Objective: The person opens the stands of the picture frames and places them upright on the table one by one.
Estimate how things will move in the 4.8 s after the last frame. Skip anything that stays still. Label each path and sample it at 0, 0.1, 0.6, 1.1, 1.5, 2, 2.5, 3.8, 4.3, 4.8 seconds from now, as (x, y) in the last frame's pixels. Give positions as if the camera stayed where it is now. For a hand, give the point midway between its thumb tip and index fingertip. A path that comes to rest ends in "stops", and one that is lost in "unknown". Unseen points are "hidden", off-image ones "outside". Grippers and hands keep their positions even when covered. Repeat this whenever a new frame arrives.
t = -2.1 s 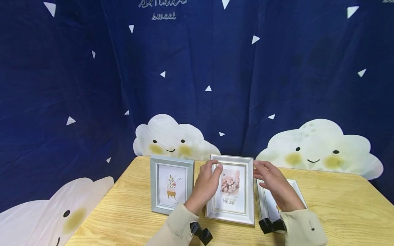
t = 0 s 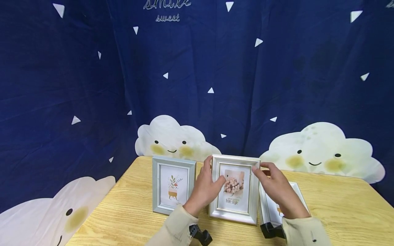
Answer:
white picture frame with pink bouquet photo: (234, 189) (234, 189) (234, 188) (235, 181) (237, 179) (236, 174) (242, 175) (250, 178) stops
left hand: (218, 165) (219, 165) (219, 166) (216, 160) (215, 159) (212, 155) (217, 155) (232, 165) (226, 190) (226, 196)
right hand: (257, 165) (256, 166) (255, 167) (257, 161) (259, 157) (257, 153) (260, 151) (265, 155) stops

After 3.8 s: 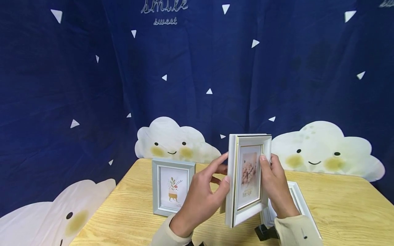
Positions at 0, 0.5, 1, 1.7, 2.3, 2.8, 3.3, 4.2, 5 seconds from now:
white picture frame with pink bouquet photo: (249, 178) (251, 177) (251, 177) (250, 177) (249, 177) (247, 179) (247, 179) (238, 182) (234, 189)
left hand: (231, 165) (225, 190) (225, 196) (223, 194) (219, 186) (214, 177) (213, 177) (216, 163) (213, 176)
right hand: (264, 154) (265, 154) (266, 154) (266, 154) (264, 155) (261, 154) (260, 155) (254, 157) (246, 164)

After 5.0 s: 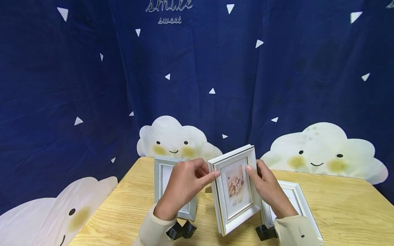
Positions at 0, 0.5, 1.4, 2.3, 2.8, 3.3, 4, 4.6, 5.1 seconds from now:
white picture frame with pink bouquet photo: (236, 189) (233, 195) (230, 200) (229, 198) stops
left hand: (215, 176) (214, 186) (208, 190) (206, 186) (206, 185) (204, 175) (209, 169) (211, 171) (212, 170)
right hand: (248, 164) (245, 173) (241, 174) (241, 176) (241, 176) (245, 170) (249, 163) stops

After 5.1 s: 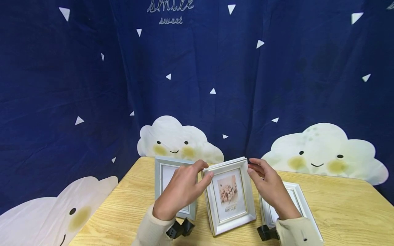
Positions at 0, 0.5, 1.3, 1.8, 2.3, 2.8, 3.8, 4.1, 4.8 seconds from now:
left hand: (212, 170) (216, 170) (219, 170) (220, 171) (220, 172) (220, 172) (249, 179) (276, 192) (290, 184)
right hand: (250, 164) (251, 163) (252, 167) (253, 169) (252, 169) (252, 168) (284, 169) (298, 172) (304, 178)

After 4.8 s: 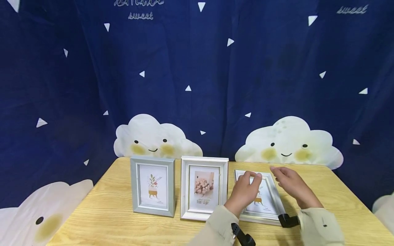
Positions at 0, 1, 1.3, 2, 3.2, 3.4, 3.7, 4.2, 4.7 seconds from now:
white picture frame with potted plant drawing: (258, 196) (259, 197) (259, 197) (260, 196) (263, 192) (265, 191) (267, 190) stops
left hand: (261, 174) (249, 175) (247, 175) (249, 175) (252, 169) (252, 167) (251, 164) (255, 162) (256, 163)
right hand: (273, 168) (272, 174) (273, 175) (275, 174) (285, 165) (287, 164) (289, 162) (292, 160) (295, 162)

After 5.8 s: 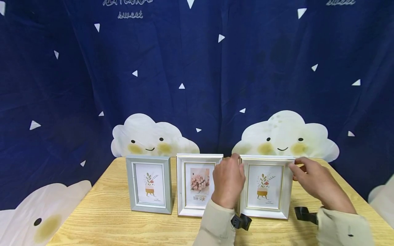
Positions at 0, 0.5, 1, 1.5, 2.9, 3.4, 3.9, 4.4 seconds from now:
white picture frame with potted plant drawing: (264, 187) (264, 188) (265, 187) (265, 183) (267, 166) (270, 167) (274, 169) (279, 171)
left hand: (242, 162) (241, 163) (242, 163) (242, 158) (240, 141) (245, 140) (255, 141) (260, 145)
right hand: (292, 162) (293, 164) (291, 167) (293, 162) (295, 139) (292, 137) (291, 142) (293, 148)

